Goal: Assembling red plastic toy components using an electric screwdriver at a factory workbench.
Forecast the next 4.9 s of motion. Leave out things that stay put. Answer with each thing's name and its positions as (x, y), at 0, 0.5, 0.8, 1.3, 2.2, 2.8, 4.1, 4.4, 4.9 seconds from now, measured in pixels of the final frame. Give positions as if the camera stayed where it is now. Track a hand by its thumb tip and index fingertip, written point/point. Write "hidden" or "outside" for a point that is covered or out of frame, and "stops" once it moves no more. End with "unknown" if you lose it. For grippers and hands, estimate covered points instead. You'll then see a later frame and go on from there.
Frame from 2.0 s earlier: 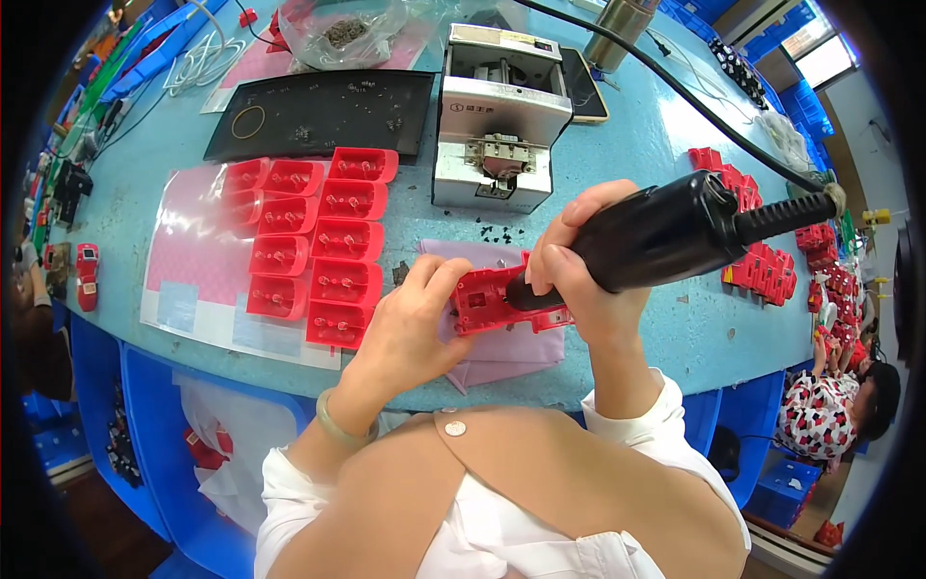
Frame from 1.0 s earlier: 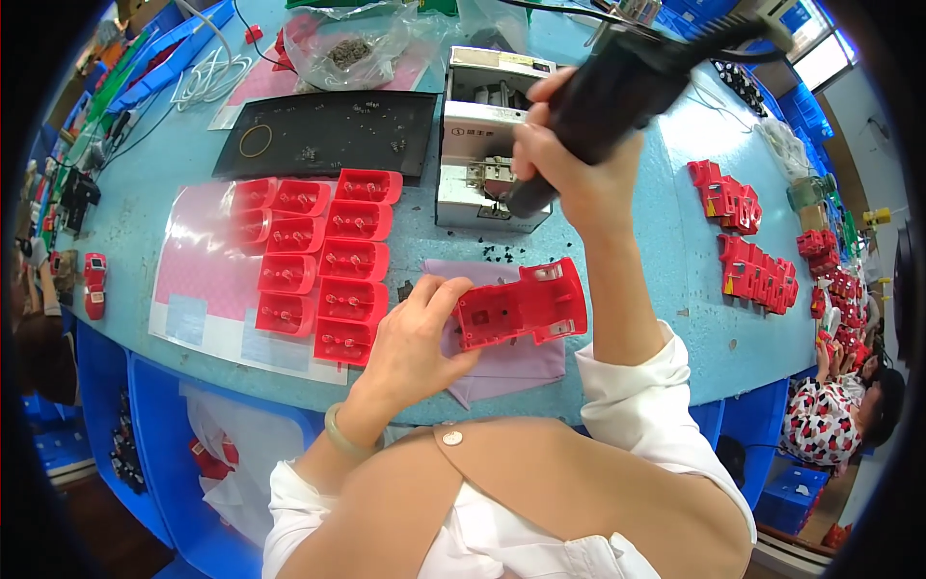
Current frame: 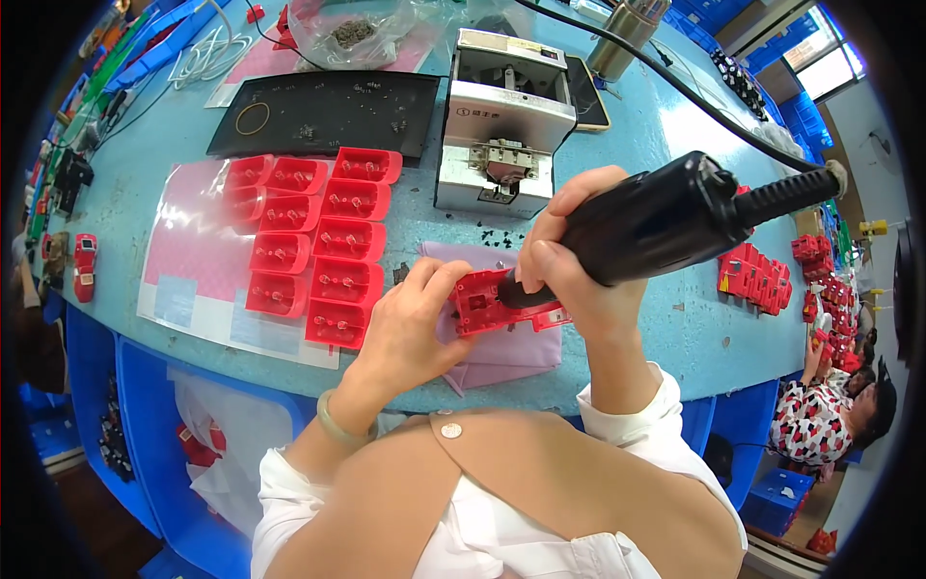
black electric screwdriver: (644, 224) (594, 245) (718, 192) (646, 95) (558, 255) (829, 398) (728, 212) (749, 158) (757, 177)
red toy truck body: (503, 301) (512, 299) (518, 298) (519, 296) (471, 261) (428, 232) hidden hidden hidden
red toy truck body: (709, 179) (709, 179) (709, 179) (709, 179) (709, 179) (709, 179) (709, 179) (709, 179) (654, 152)
red toy truck body: (728, 192) (728, 192) (728, 192) (728, 192) (728, 192) (728, 192) (728, 192) (728, 192) (685, 169)
red toy truck body: (747, 202) (747, 202) (747, 202) (747, 202) (747, 202) (747, 202) (747, 202) (747, 202) (711, 177)
right hand: (536, 245)/(565, 202) (495, 280)/(515, 246) (552, 226)/(572, 171) (536, 125)/(558, 75) (475, 299)/(487, 259) (861, 384)/(881, 329) (796, 235)/(807, 226) (799, 220)/(808, 226) (765, 204)/(762, 186)

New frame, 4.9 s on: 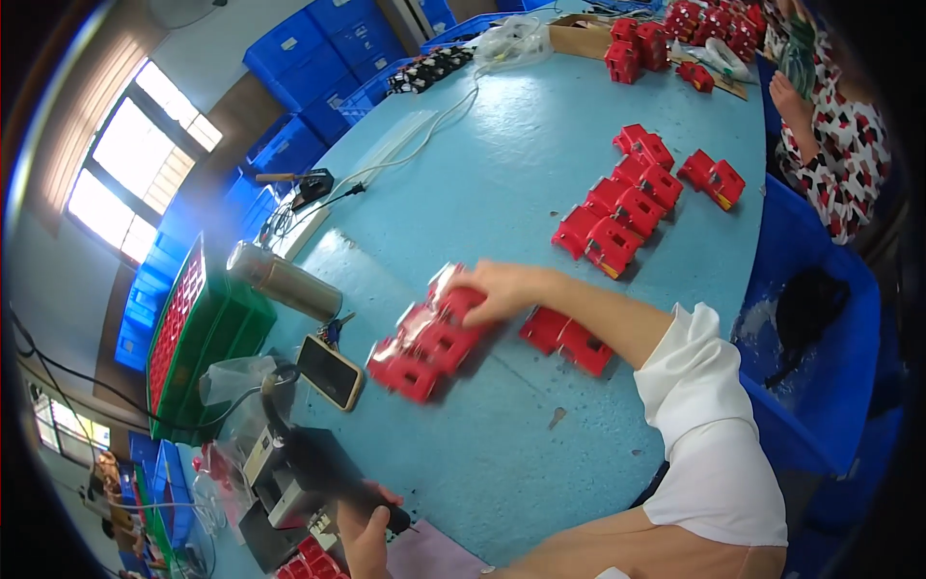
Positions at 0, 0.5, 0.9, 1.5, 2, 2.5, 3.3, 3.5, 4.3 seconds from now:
black electric screwdriver: (340, 482) (336, 478) (343, 492) (345, 574) outside outside outside outside outside
red toy truck body: (566, 340) (566, 340) (551, 479) (519, 554) (519, 554) (519, 554) (519, 554) (519, 554) (429, 546)
red toy truck body: (596, 240) (596, 240) (547, 426) (488, 520) stops
red toy truck body: (627, 207) (627, 207) (558, 380) (495, 486) stops
red toy truck body: (648, 179) (648, 179) (580, 344) (515, 431) stops
red toy truck body: (644, 146) (641, 149) (580, 283) (529, 360) stops
red toy truck body: (710, 178) (710, 178) (710, 178) (697, 174) (691, 272) (584, 471) (567, 472) stops
red toy truck body: (402, 372) (377, 453) stops
red toy truck body: (434, 340) (410, 425) stops
red toy truck body: (460, 297) (453, 337) stops
left hand: (386, 509)/(370, 483) (380, 513)/(366, 490) (383, 523)/(372, 504) outside outside outside outside outside outside
right hand: (469, 316)/(456, 282) (643, 161)/(646, 134) (588, 317)/(582, 279) (675, 201)/(692, 158) (660, 388)/(698, 347) outside outside outside outside

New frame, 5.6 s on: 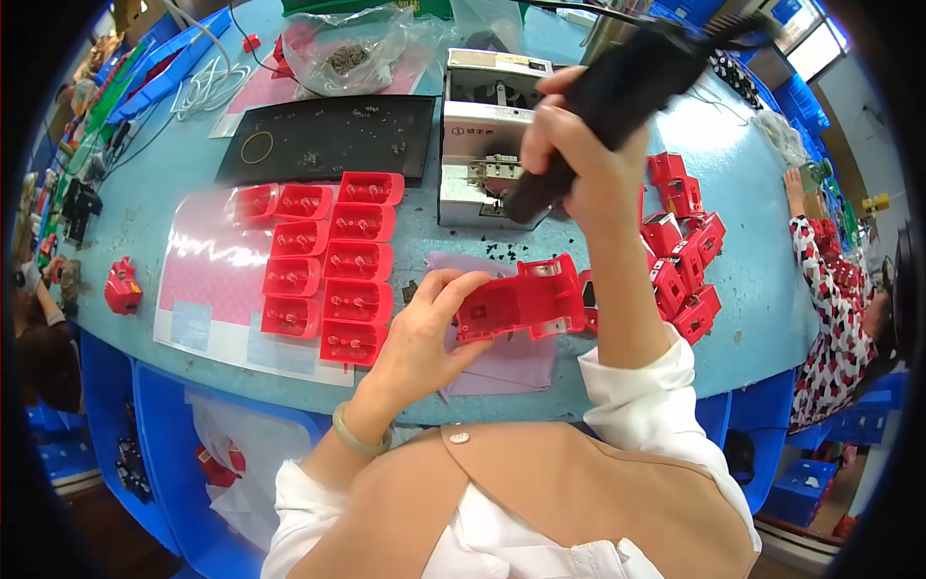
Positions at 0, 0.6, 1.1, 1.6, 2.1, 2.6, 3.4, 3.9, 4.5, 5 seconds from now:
black electric screwdriver: (615, 101) (611, 255) (665, 161) (638, 204) (590, 246) (579, 234) (587, 216) (513, 247) (765, 299) (565, 318)
red toy truck body: (521, 301) (506, 316) (519, 300) (514, 306) (496, 312) (492, 312) (487, 313) (438, 318) (319, 329) (114, 295)
left hand: (478, 340)/(483, 277) (478, 342)/(481, 283) (481, 339)/(468, 275) (468, 340)/(451, 283) (479, 337)/(460, 281) (481, 334)/(462, 280) (485, 338)/(454, 281) (478, 330)/(461, 284) (323, 357)/(276, 291) (110, 298)/(124, 288)
right hand: (547, 115)/(550, 78) (524, 267)/(543, 239) (583, 151)/(604, 112) (538, 210)/(558, 157) (499, 266)/(513, 228) (489, 280)/(497, 238) (477, 264)/(492, 208) (439, 300)/(437, 256) (656, 316)/(676, 257) (575, 353)/(591, 318)

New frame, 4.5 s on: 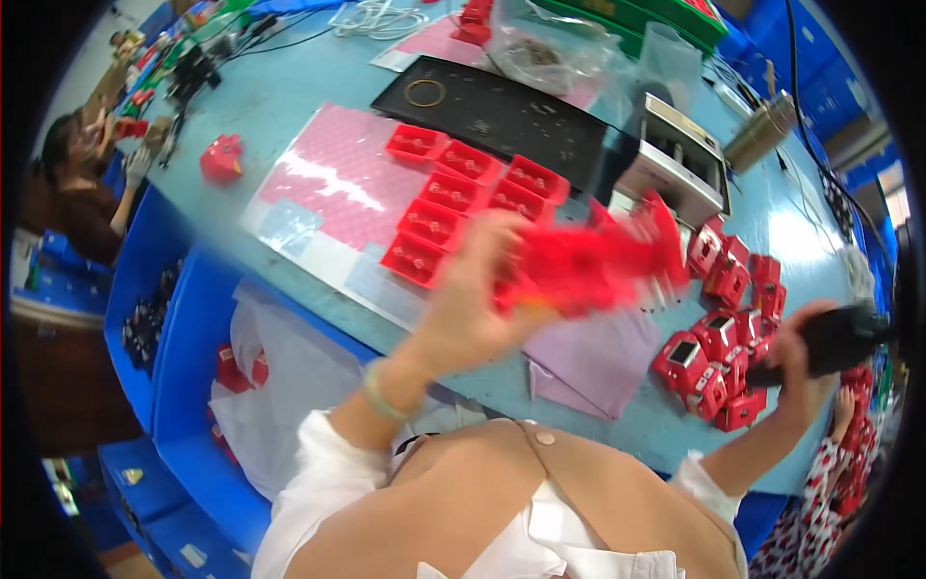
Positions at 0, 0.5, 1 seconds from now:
black electric screwdriver: (832, 342) (684, 339) (786, 314)
red toy truck body: (593, 263) (229, 157) (207, 149)
red toy truck body: (690, 373) (690, 373) (709, 321)
left hand: (529, 295)/(509, 220) (214, 163)/(235, 160) (360, 157)/(366, 126)
right hand: (775, 338)/(791, 305) (682, 370)/(704, 344) (721, 341)/(747, 302)

